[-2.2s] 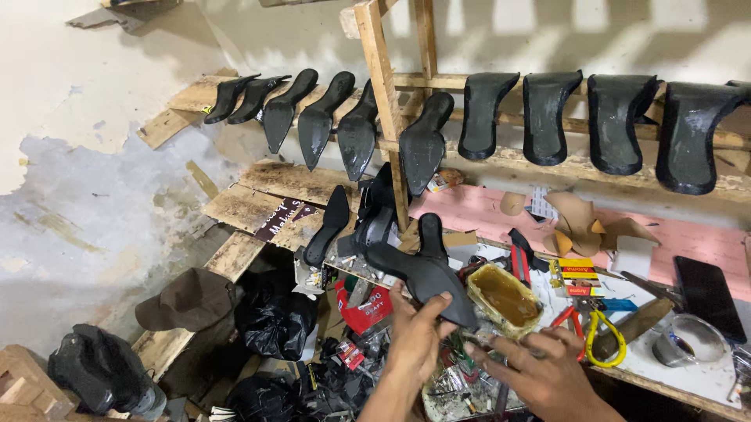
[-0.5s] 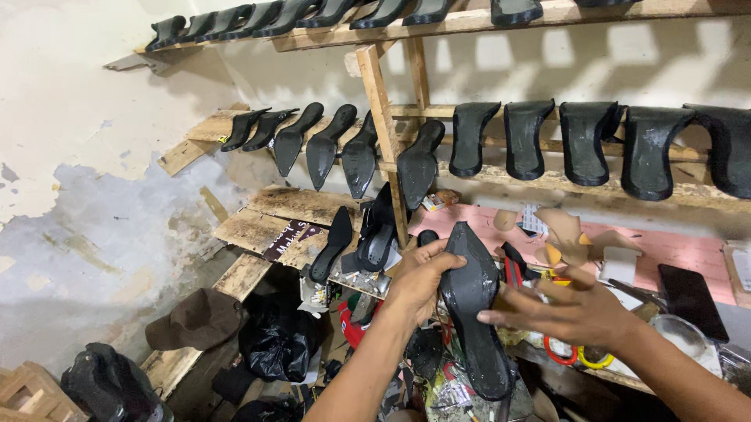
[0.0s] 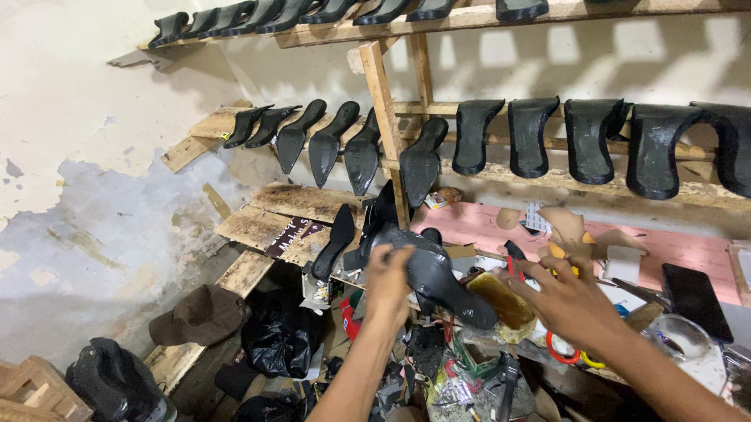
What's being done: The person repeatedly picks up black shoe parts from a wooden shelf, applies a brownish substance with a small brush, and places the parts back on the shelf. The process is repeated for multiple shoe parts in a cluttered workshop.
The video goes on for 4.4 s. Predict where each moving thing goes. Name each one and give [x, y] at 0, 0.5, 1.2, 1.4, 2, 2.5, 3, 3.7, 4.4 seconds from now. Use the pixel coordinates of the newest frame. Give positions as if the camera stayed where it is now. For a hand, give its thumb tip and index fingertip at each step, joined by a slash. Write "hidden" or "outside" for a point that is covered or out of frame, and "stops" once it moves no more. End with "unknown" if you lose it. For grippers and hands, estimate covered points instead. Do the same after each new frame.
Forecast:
black pointed shoe sole: [434, 279] [427, 301] [472, 326] [468, 325] [495, 337] [460, 326] [415, 318] [446, 294] [404, 280]
left hand: [411, 251]/[404, 247] [419, 349]/[411, 314] [465, 364]/[464, 317] [453, 355]/[456, 320] [447, 386]/[461, 344] [352, 343]/[417, 310] [364, 287]/[413, 285] [387, 310]/[431, 315] [359, 340]/[356, 314]
right hand: [523, 305]/[496, 277] [507, 315]/[507, 308] [531, 347]/[458, 335] [539, 355]/[472, 342] [564, 264]/[563, 228] [564, 298]/[533, 296] [508, 335]/[451, 321] [462, 283]/[476, 223] [440, 261]/[461, 237]

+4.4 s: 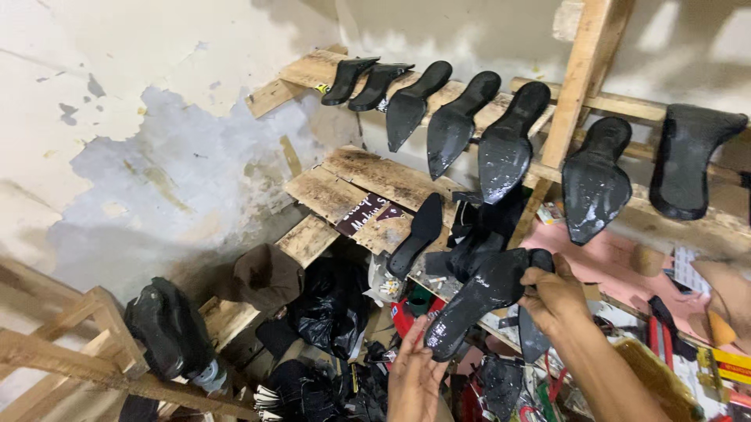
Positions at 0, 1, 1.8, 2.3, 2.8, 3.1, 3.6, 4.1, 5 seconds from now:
black pointed shoe sole: [487, 295] [302, 81] [321, 69] stops
black pointed shoe sole: [418, 234] [418, 234] [418, 234] [391, 234] [532, 397] [586, 416] [635, 415] [620, 393] outside
left hand: [426, 352]/[423, 318] [277, 99]/[277, 98] [394, 229]/[389, 215] [378, 248]/[379, 242] [472, 338]/[466, 331] [569, 390]/[560, 360] [602, 411]/[596, 369] [585, 401]/[575, 363] [587, 410]/[600, 386]

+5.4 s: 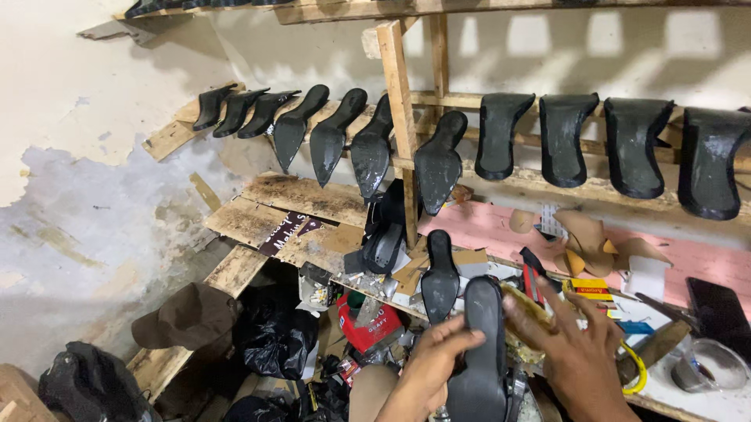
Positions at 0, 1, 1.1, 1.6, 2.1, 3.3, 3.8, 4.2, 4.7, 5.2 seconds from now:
black pointed shoe sole: [481, 354] [443, 316] [448, 322] [492, 339] [489, 341] [458, 334] [486, 333] [498, 337] [486, 331] [486, 326]
left hand: [476, 335]/[486, 320] [442, 372]/[438, 335] [453, 372]/[444, 336] [479, 381]/[483, 343] [478, 381]/[483, 343] [459, 356]/[447, 320] [477, 375]/[479, 323] [487, 377]/[489, 316] [437, 302]/[477, 304] [470, 335]/[483, 319]
right hand: [544, 339]/[517, 302] [522, 350]/[520, 301] [513, 347]/[512, 312] [543, 339]/[507, 292] [563, 330]/[491, 313] [516, 353]/[518, 303] [535, 353]/[503, 313] [554, 339]/[484, 292] [546, 352]/[482, 343] [557, 323]/[515, 292]

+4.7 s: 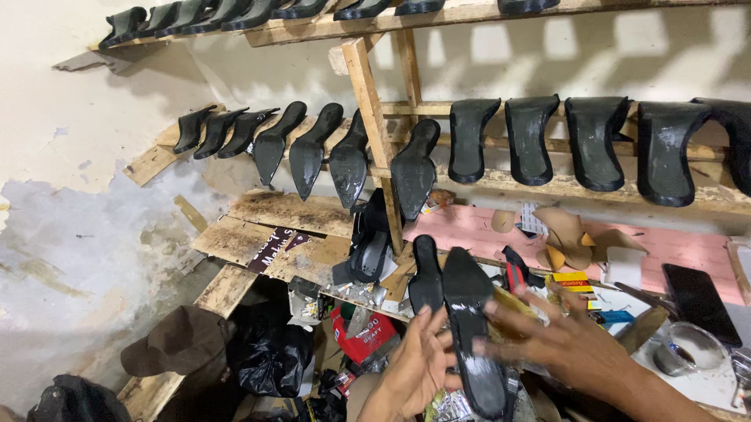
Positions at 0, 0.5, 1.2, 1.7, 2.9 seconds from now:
black pointed shoe sole: [474, 332] [474, 327] [448, 308] [460, 310] [468, 309]
left hand: [424, 307]/[465, 306] [459, 337]/[471, 320] [432, 316]/[427, 300] [443, 311]/[456, 296] [450, 315]/[466, 297]
right hand: [535, 348]/[472, 344] [543, 319]/[500, 291] [511, 352]/[514, 322] [520, 366]/[467, 359] [524, 359]/[475, 364]

